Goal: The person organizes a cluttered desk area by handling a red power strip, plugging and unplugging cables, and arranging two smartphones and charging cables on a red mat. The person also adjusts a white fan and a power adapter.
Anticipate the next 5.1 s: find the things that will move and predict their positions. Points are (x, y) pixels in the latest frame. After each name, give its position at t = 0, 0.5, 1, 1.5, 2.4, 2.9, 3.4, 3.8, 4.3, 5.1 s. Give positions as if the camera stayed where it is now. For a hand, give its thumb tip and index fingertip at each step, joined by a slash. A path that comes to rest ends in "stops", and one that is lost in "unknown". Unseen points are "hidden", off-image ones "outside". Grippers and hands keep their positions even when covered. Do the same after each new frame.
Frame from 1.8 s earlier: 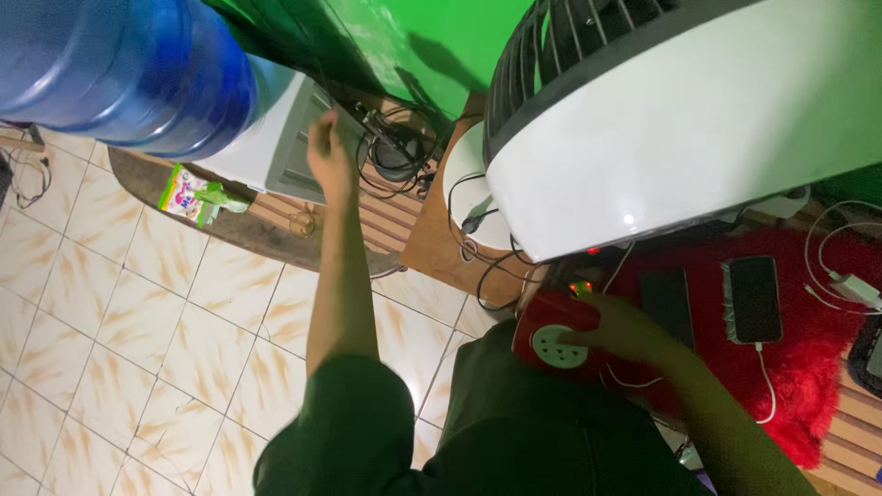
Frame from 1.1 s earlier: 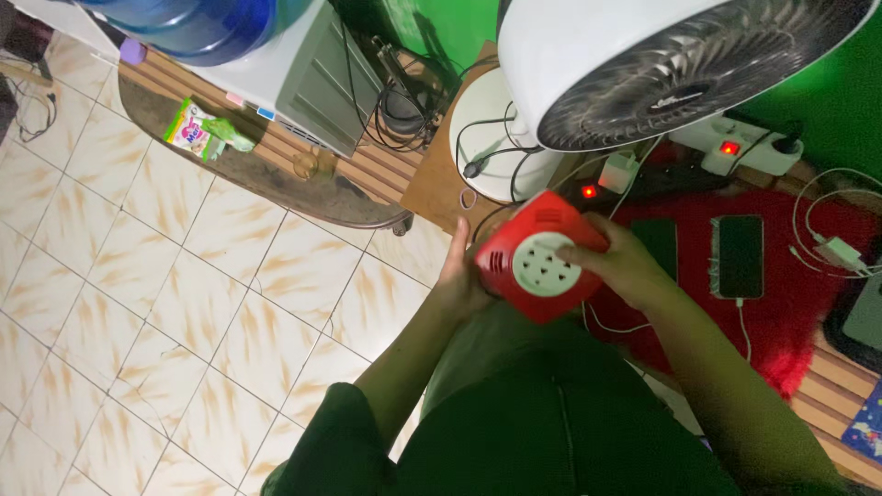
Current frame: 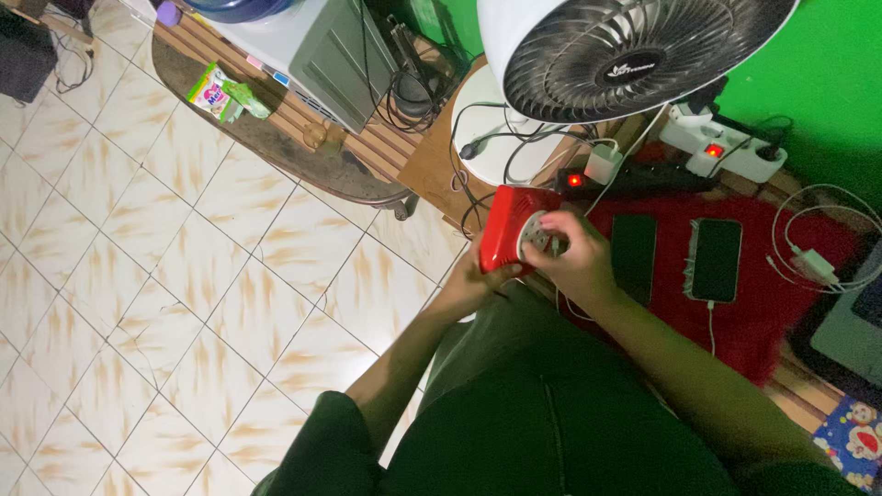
red extension cord reel with white sockets: (518, 231) (514, 223) (521, 220) (516, 210) (512, 229) (474, 216) (459, 221) (419, 200) (464, 163) (515, 214)
left hand: (519, 271)/(510, 231) (518, 260)/(499, 223) (522, 254)/(505, 215) (513, 249)/(497, 203) (518, 257)/(500, 222) (473, 240)/(455, 210) (421, 240)/(422, 216) (378, 213)/(401, 196) (424, 171)/(455, 168) (481, 211)/(501, 209)
right hand: (529, 244)/(544, 221) (535, 235)/(545, 209) (533, 241)/(546, 214) (541, 204)/(527, 218) (524, 249)/(541, 229) (521, 206)/(510, 217) (484, 158)/(475, 165) (475, 179)/(463, 167) (481, 208)/(476, 200) (597, 94)/(598, 104)

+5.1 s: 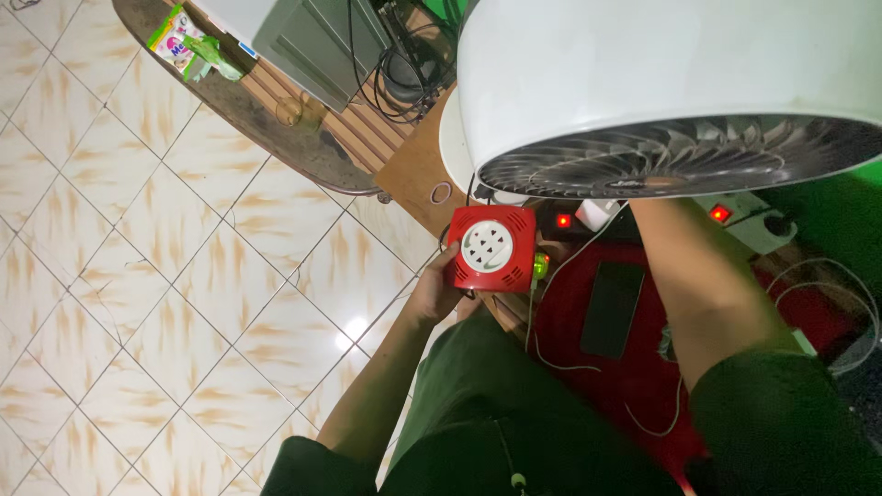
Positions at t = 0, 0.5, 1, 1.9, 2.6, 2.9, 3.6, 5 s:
red extension cord reel with white sockets: (491, 248) (485, 261) (477, 268) (559, 267) (557, 277) stops
left hand: (454, 242)/(477, 238) (448, 254)/(471, 253) (439, 261)/(463, 260) (553, 257)/(546, 222) (555, 265)/(538, 240) (555, 271)/(538, 241) (559, 272)/(548, 246) (559, 270)/(553, 248)
right hand: (602, 119)/(602, 127) (613, 120)/(614, 127) (619, 121)/(620, 127) (658, 97)/(654, 101) (635, 109)/(629, 111) (617, 121)/(611, 124) (617, 125)/(609, 125) (625, 129)/(613, 123)

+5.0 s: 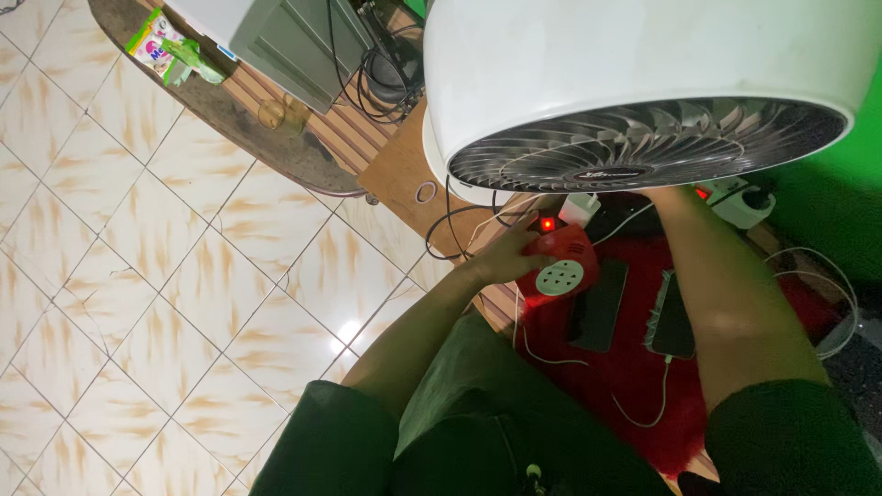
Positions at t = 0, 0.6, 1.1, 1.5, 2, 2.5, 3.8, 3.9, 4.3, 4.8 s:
red extension cord reel with white sockets: (558, 267) (560, 268) (560, 268) (537, 278) (474, 299) (459, 299) (460, 273) (459, 271) (450, 262) (449, 267)
white fan with black grille: (641, 94) (641, 94) (641, 94) (639, 94) (592, 168) stops
left hand: (554, 261)/(548, 239) (554, 265)/(546, 239) (556, 265)/(549, 242) (524, 272)/(523, 247) (431, 285)/(452, 267) (434, 290)/(442, 270) (450, 301)/(429, 273) (452, 302)/(431, 274) (438, 292)/(421, 264) (434, 284)/(418, 261)
right hand: (616, 117)/(604, 112) (613, 121)/(602, 114) (670, 54)/(657, 39) (823, 12)/outside (634, 110)/(633, 95) (472, 335)/(456, 314) (479, 278)/(485, 272) (483, 271)/(480, 271) (473, 281)/(478, 265) (457, 296)/(467, 272)

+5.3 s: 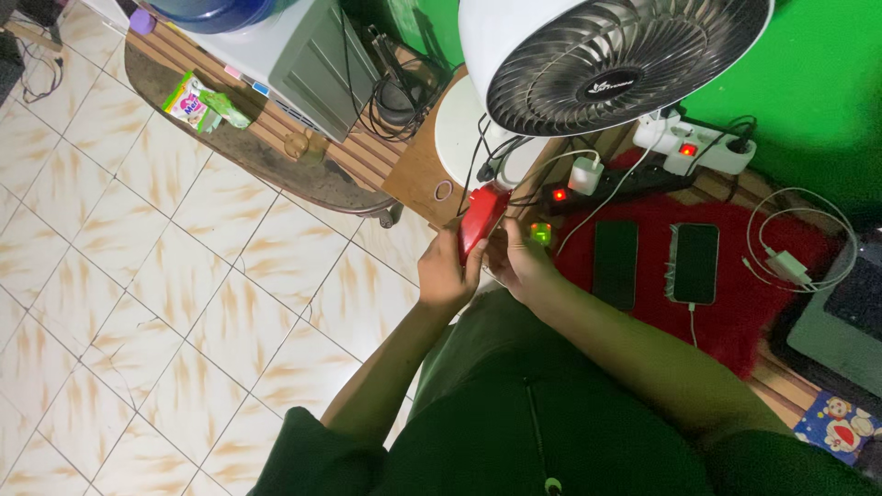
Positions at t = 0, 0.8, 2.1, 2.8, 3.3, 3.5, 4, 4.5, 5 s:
red extension cord reel with white sockets: (482, 220) (465, 215) (465, 253) (479, 254) (479, 253) (478, 255) (526, 286) (556, 280) (560, 273)
white fan with black grille: (609, 63) (609, 63) (609, 63) (585, 6) outside (588, 143) stops
left hand: (481, 243)/(460, 219) (457, 217)/(442, 206) (457, 132)/(455, 138) (481, 103)/(472, 104) (444, 103)/(440, 102) (418, 123)/(415, 122) (440, 209)/(440, 203) (502, 261)/(518, 264) (528, 279)/(528, 259)
right hand: (502, 220)/(489, 226) (475, 247)/(476, 216) (474, 256)/(495, 226) (490, 257)/(504, 234) (489, 256)/(506, 229) (490, 259)/(508, 232) (541, 287)/(561, 263) (577, 286)/(596, 260) (570, 299)/(583, 266)

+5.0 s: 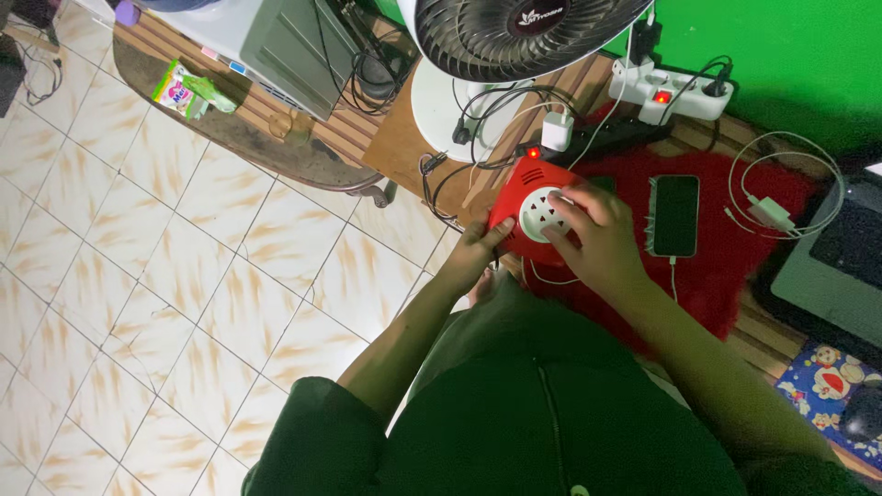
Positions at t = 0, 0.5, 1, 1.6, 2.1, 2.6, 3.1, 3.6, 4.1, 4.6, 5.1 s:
red extension cord reel with white sockets: (537, 209) (545, 192) (543, 172) (561, 150) (559, 139) (566, 124) (568, 121) (567, 163) (609, 165) (583, 194) (548, 190)
left hand: (507, 220)/(510, 204) (533, 228)/(519, 205) (529, 205)/(512, 176) (541, 174)/(526, 150) (543, 160)/(528, 134) (536, 199)/(532, 124) (548, 193)/(525, 136) (522, 192)/(516, 152) (500, 200)/(505, 162) (523, 193)/(536, 169) (520, 201)/(521, 176)
right hand: (547, 233)/(556, 196) (556, 210)/(587, 191) (562, 193)/(571, 182) (561, 192)/(580, 163) (548, 175)/(573, 160) (558, 164)/(591, 132) (563, 165)/(598, 136) (565, 189)/(594, 145) (601, 197)/(640, 164) (582, 228)/(608, 189) (541, 221)/(567, 190)

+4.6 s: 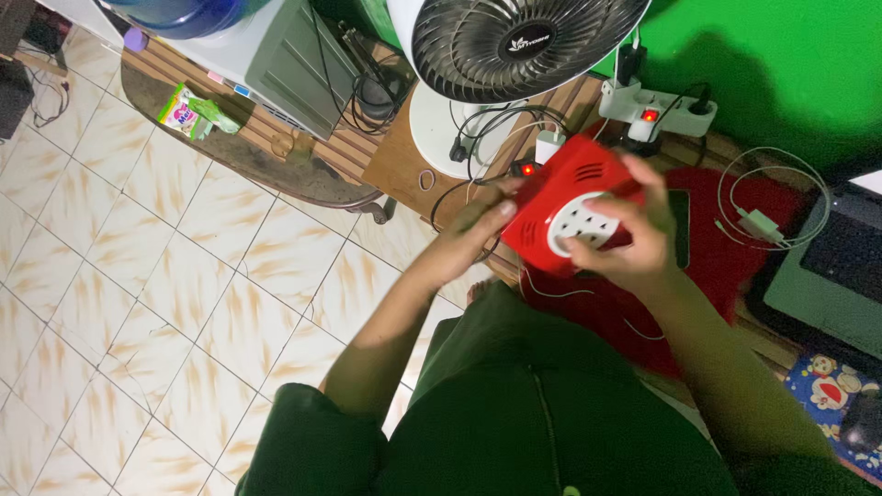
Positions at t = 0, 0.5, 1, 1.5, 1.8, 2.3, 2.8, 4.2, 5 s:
red extension cord reel with white sockets: (572, 207) (538, 202) (546, 178) (516, 194) (520, 180) (510, 190) (530, 192) (502, 216) (399, 172)
left hand: (515, 205)/(528, 183) (512, 213)/(513, 190) (544, 227)/(517, 175) (494, 200)/(494, 179) (515, 204)/(503, 189) (480, 175)/(488, 163) (492, 173)/(505, 166) (494, 173)/(497, 188) (375, 184)/(387, 182)
right hand: (571, 240)/(595, 203) (532, 232)/(556, 203) (564, 188)/(552, 195) (524, 222)/(534, 189) (532, 200)/(554, 188) (525, 218)/(529, 189) (520, 204)/(548, 180) (504, 238)/(521, 202) (602, 216)/(611, 205)

